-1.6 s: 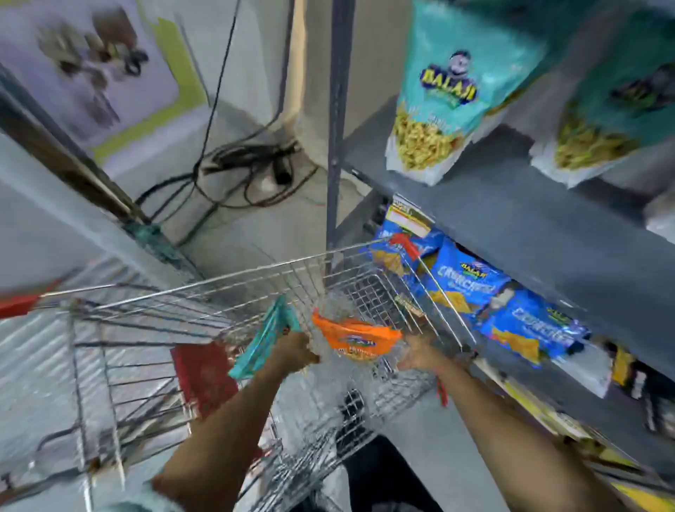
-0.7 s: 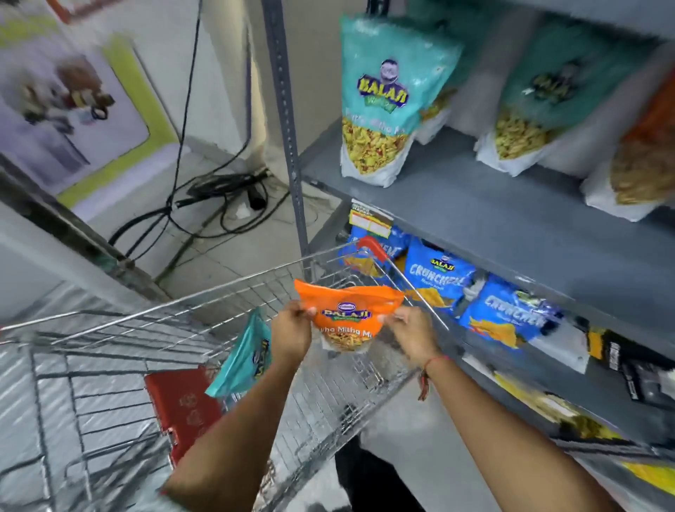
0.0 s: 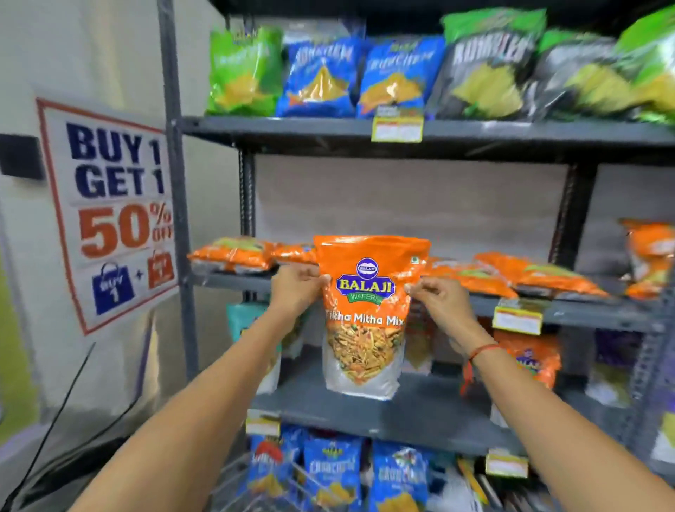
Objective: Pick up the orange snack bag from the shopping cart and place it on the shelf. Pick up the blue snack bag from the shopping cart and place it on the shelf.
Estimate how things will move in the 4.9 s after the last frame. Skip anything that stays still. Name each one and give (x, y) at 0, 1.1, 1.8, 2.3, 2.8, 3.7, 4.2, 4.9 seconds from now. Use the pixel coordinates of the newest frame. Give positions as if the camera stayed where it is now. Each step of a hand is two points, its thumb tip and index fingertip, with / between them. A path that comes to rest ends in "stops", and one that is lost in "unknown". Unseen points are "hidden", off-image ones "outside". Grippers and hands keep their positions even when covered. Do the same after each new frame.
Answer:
orange Balaji snack pouch: (366, 315) (419, 369) (425, 367) stops
teal Balaji snack pouch: outside outside outside outside outside outside (247, 423) (326, 327)
left hand: (329, 278)/(327, 284) (399, 345)/(397, 349) (405, 348)/(403, 348) (281, 351)/(270, 348) outside outside (202, 411)/(205, 416) (293, 289)/(290, 297)
right hand: (404, 286)/(411, 301) (446, 351)/(450, 362) (448, 351)/(450, 356) (333, 328)/(338, 325) outside/(176, 510) outside (270, 401)/(288, 417) (351, 305)/(362, 320)

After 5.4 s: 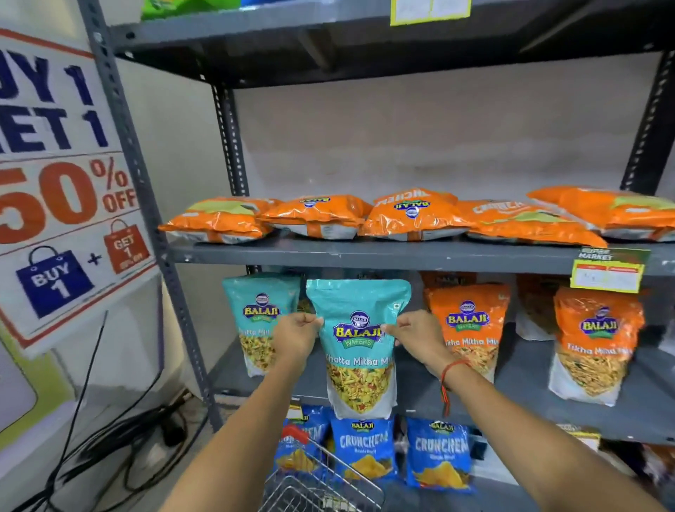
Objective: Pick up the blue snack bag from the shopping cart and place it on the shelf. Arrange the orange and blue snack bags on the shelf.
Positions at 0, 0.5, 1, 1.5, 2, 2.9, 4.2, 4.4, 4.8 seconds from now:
teal Balaji snack pouch: (359, 346) (367, 332) (369, 334) (368, 337) (367, 326) stops
left hand: (323, 320)/(324, 329) (341, 309)/(340, 311) (359, 344)/(336, 333) (354, 365)/(343, 350) (374, 361)/(366, 354) (457, 380)/(440, 365) (579, 393)/(544, 371) (573, 382)/(547, 375) (566, 379)/(544, 370)
right hand: (383, 327)/(404, 344) (385, 314)/(399, 330) (378, 354)/(387, 335) (369, 371)/(376, 353) (402, 378)/(419, 353) (485, 383)/(488, 362) (616, 398)/(627, 384) (612, 398)/(612, 380) (609, 398)/(621, 380)

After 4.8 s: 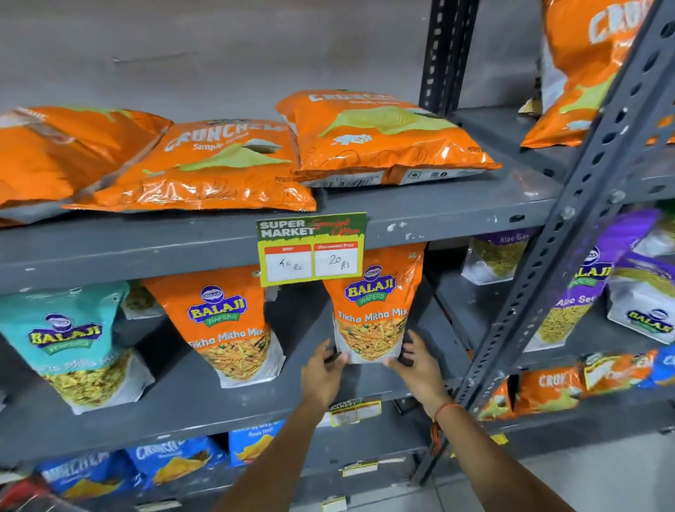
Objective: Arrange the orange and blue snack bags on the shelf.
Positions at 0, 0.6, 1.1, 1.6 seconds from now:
orange Balaji snack pouch: (371, 304) (336, 344) hidden hidden
left hand: (347, 352)/(334, 339) outside outside outside
right hand: (389, 361)/(407, 333) (132, 452)/(176, 406) outside outside

